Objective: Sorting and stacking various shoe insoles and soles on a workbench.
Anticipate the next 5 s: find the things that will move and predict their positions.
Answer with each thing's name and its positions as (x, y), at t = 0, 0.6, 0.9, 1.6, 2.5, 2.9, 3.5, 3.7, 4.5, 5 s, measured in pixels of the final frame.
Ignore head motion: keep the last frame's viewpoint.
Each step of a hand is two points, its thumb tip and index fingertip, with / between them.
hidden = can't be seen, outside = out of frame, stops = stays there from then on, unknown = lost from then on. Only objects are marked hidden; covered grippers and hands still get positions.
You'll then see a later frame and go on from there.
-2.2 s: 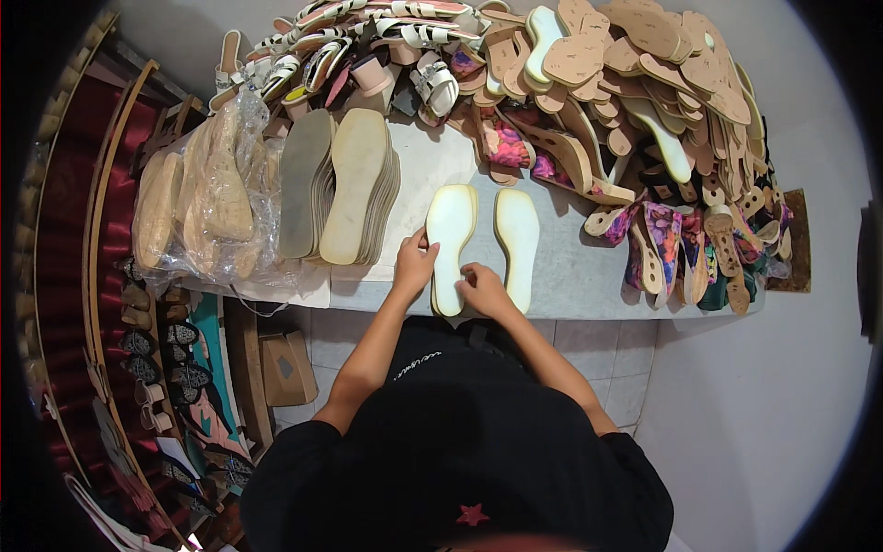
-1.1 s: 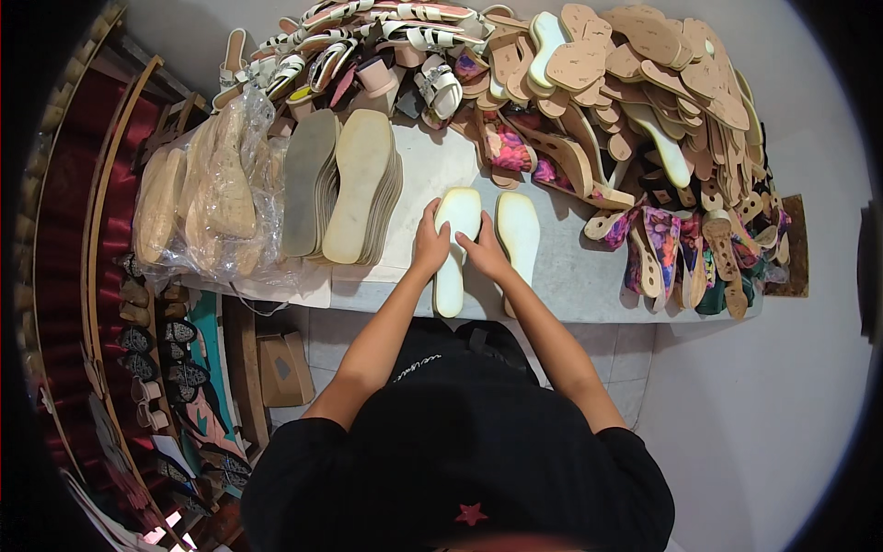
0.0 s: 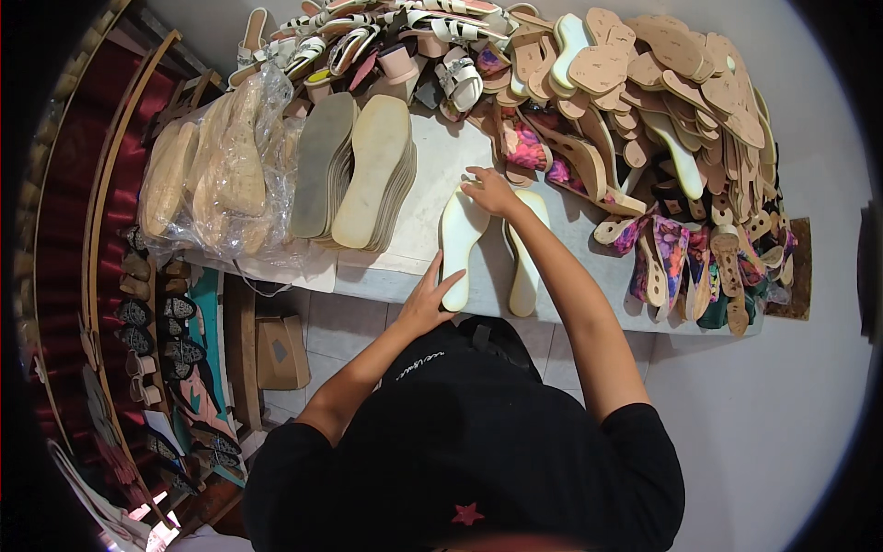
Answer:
white foam insole: (458, 247) (457, 247) (457, 247) (468, 242) (492, 249) stops
white foam insole: (567, 52) (567, 52) (567, 52) (567, 52) (567, 52) (569, 53) (567, 43) (560, 56) (517, 161) (522, 182)
cream insole with tan backing: (599, 69) (599, 69) (599, 69) (599, 69) (601, 66) (637, 56) (643, 95) (627, 134) (556, 179) (544, 186)
right hand: (462, 187)/(470, 172) (466, 195)/(468, 179) (471, 193)/(470, 177) (471, 192)/(478, 175) (573, 97)/(579, 65) (645, 82)/(654, 68) (701, 135)/(697, 130) (682, 159)/(678, 149) (594, 139)/(595, 129) (580, 142)/(583, 130)

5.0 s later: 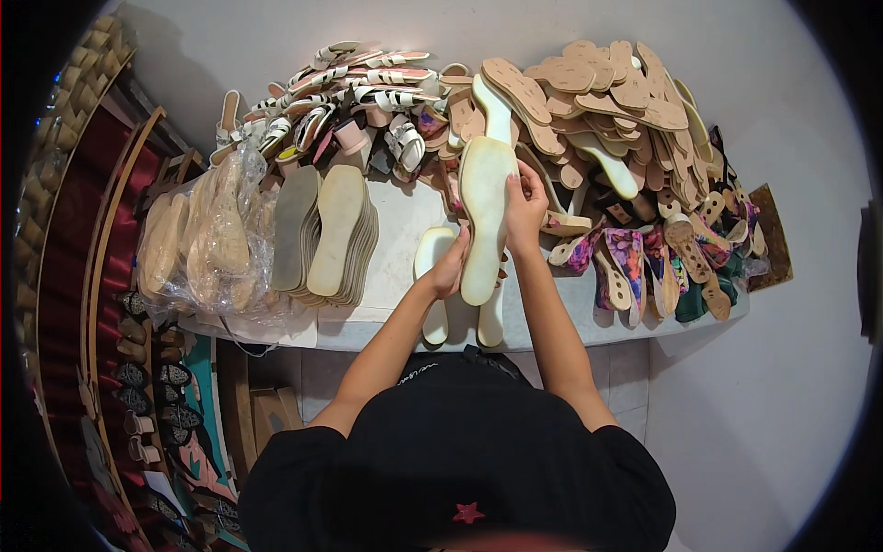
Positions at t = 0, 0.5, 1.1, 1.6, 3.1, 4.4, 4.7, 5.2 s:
cream insole with tan backing: (486, 221) (487, 222) (499, 257) (487, 251) (491, 284) (490, 320) stops
pair of white insoles with tan backing: (520, 97) (520, 97) (520, 97) (520, 97) (520, 97) (530, 103) (461, 165) (445, 201)
left hand: (462, 223)/(499, 239) (495, 252)/(493, 232) (494, 287)/(506, 267) (490, 263)/(498, 260) (485, 302)/(483, 279) (476, 202)/(480, 200) (422, 155)/(478, 145) (432, 177)/(471, 171)
right hand: (510, 175)/(512, 164) (512, 178)/(519, 164) (549, 186)/(513, 166) (526, 220)/(510, 227) (498, 288)/(508, 266) (549, 127)/(562, 102) (512, 215)/(497, 189) (471, 274)/(488, 225)

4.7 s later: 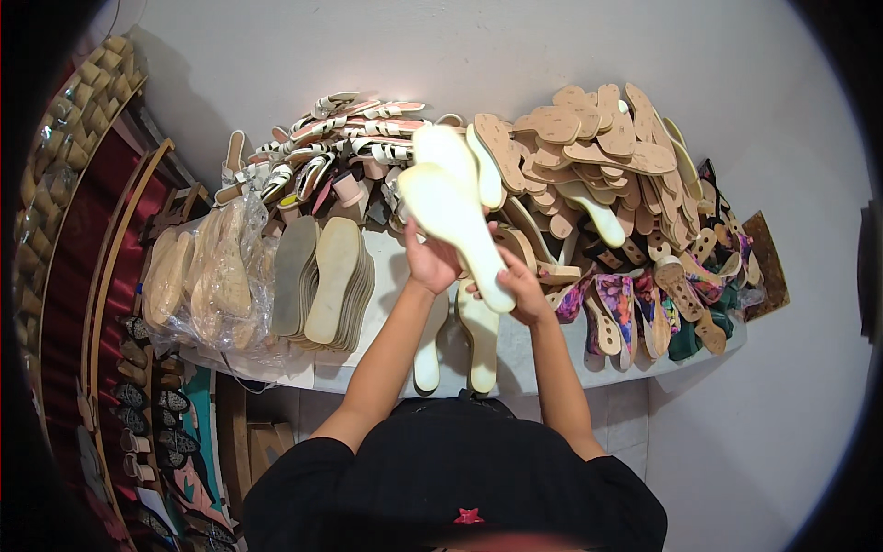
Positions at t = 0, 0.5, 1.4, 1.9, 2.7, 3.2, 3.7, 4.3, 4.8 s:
pair of white insoles with tan backing: (453, 218) (433, 257) (451, 266) (450, 268) (488, 298) (482, 329) stops
left hand: (412, 214)/(466, 201) (422, 234)/(460, 227) (433, 262)/(470, 259) (441, 264)/(475, 263) (482, 291)/(484, 285) (472, 312)/(469, 309) (470, 314)/(462, 306) (468, 314)/(461, 306) (472, 325)/(461, 299)
right hand: (498, 270)/(485, 244) (460, 326)/(476, 278) (455, 310)/(486, 276) (453, 314)/(483, 278) (500, 323)/(501, 311) (498, 352)/(504, 340) (496, 353)/(503, 337) (493, 354)/(502, 335) (492, 331)/(503, 301)

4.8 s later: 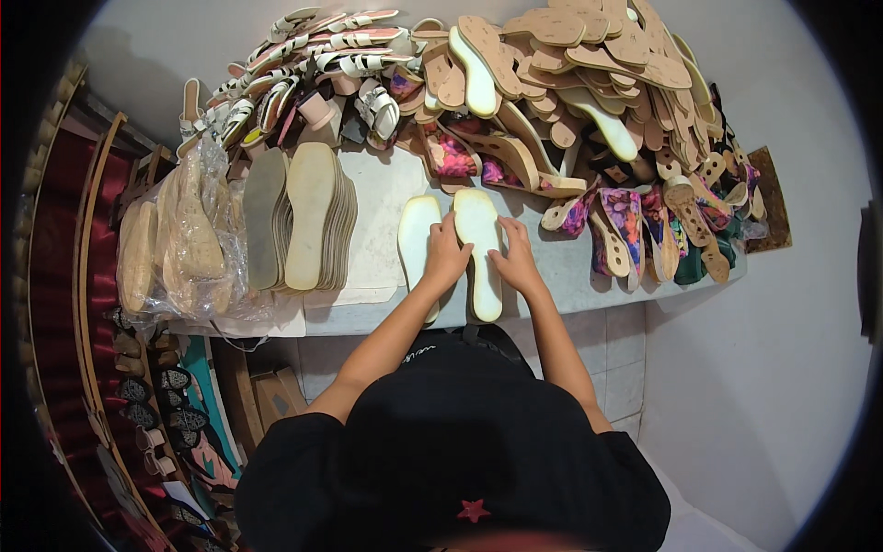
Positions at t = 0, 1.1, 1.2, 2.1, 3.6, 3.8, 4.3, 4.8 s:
white insole with tan backing: (475, 70) (475, 70) (476, 46) (408, 178) (391, 151) (395, 149) hidden hidden
white insole with tan backing: (493, 55) (498, 52) (501, 49) (463, 147) (436, 189) (439, 189) (462, 211) (504, 240)
left hand: (471, 245)/(456, 216) (443, 182)/(439, 171) (443, 180)/(441, 170) (396, 162)/(434, 154) (393, 172)/(449, 163) (395, 171)/(454, 162) (461, 187)/(488, 190) (465, 215)/(464, 208)
right hand: (492, 251)/(503, 218) (486, 89)/(497, 61) (494, 84)/(501, 56) (508, 210)/(506, 186) (445, 262)/(472, 218) (448, 263)/(475, 218) (486, 239)/(490, 228) (515, 249)/(517, 235)

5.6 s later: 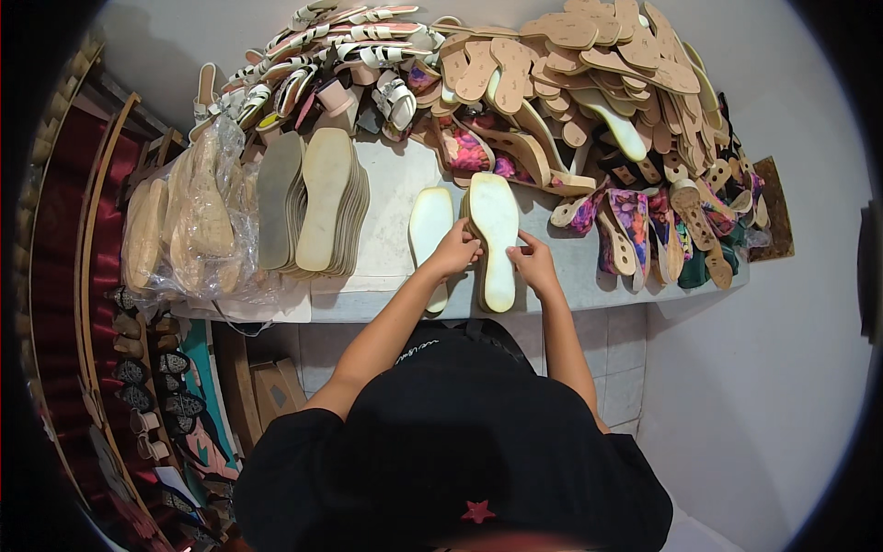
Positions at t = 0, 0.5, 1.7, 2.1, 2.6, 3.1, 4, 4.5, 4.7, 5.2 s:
cream insole with tan backing: (476, 30) (476, 30) (476, 30) (476, 30) (485, 26) outside (418, 153) (414, 156) stops
white insole with tan backing: (509, 75) (509, 75) (509, 75) (514, 65) (518, 66) (519, 56) (481, 143) (445, 159) stops
left hand: (480, 243)/(470, 220) (483, 246)/(479, 220) (481, 158)/(473, 128) (483, 118)/(477, 77) (463, 54)/(461, 49) (436, 15)/(439, 11) (423, 164)/(441, 166) (409, 166)/(455, 165) (412, 167)/(460, 166) (439, 180)/(461, 180)
right hand: (508, 251)/(515, 233) (504, 251)/(516, 234) (492, 128)/(515, 93) (500, 114)/(515, 85) (503, 116)/(515, 91) (516, 92)/(534, 75) (487, 206)/(489, 162) (438, 236)/(469, 180) stops

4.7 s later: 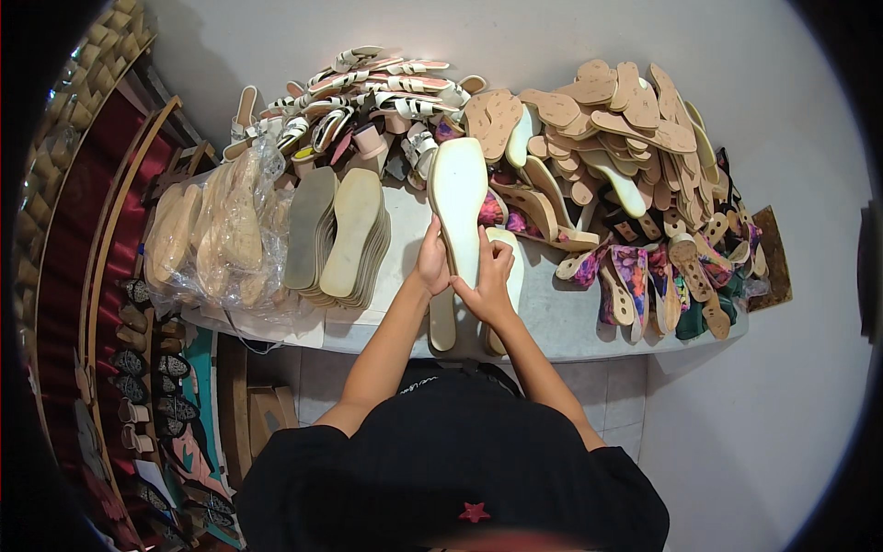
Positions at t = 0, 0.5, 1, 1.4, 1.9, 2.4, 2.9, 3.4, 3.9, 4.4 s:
white insole with tan backing: (461, 210) (459, 210) (483, 265) (473, 263) (448, 272) (442, 289) stops
white foam insole: (520, 137) (520, 137) (520, 137) (520, 137) (520, 137) (520, 137) (520, 137) (520, 137) (520, 137) (525, 117)
left hand: (434, 214)/(476, 218) (457, 228)/(476, 231) (468, 281)/(499, 279) (466, 283)/(482, 275) (445, 293)/(450, 287) (444, 314)/(430, 303) (450, 312)/(421, 287) (459, 291)/(434, 245) (466, 290)/(437, 246) (474, 230)/(451, 203)
right hand: (454, 281)/(486, 229) (455, 280)/(486, 226) (536, 200)/(503, 178) (517, 198)/(495, 185) (455, 221)/(464, 203) (444, 248)/(451, 228) (448, 250)/(457, 234) (447, 239)/(447, 217) (502, 161)/(489, 138) (509, 148)/(493, 132)

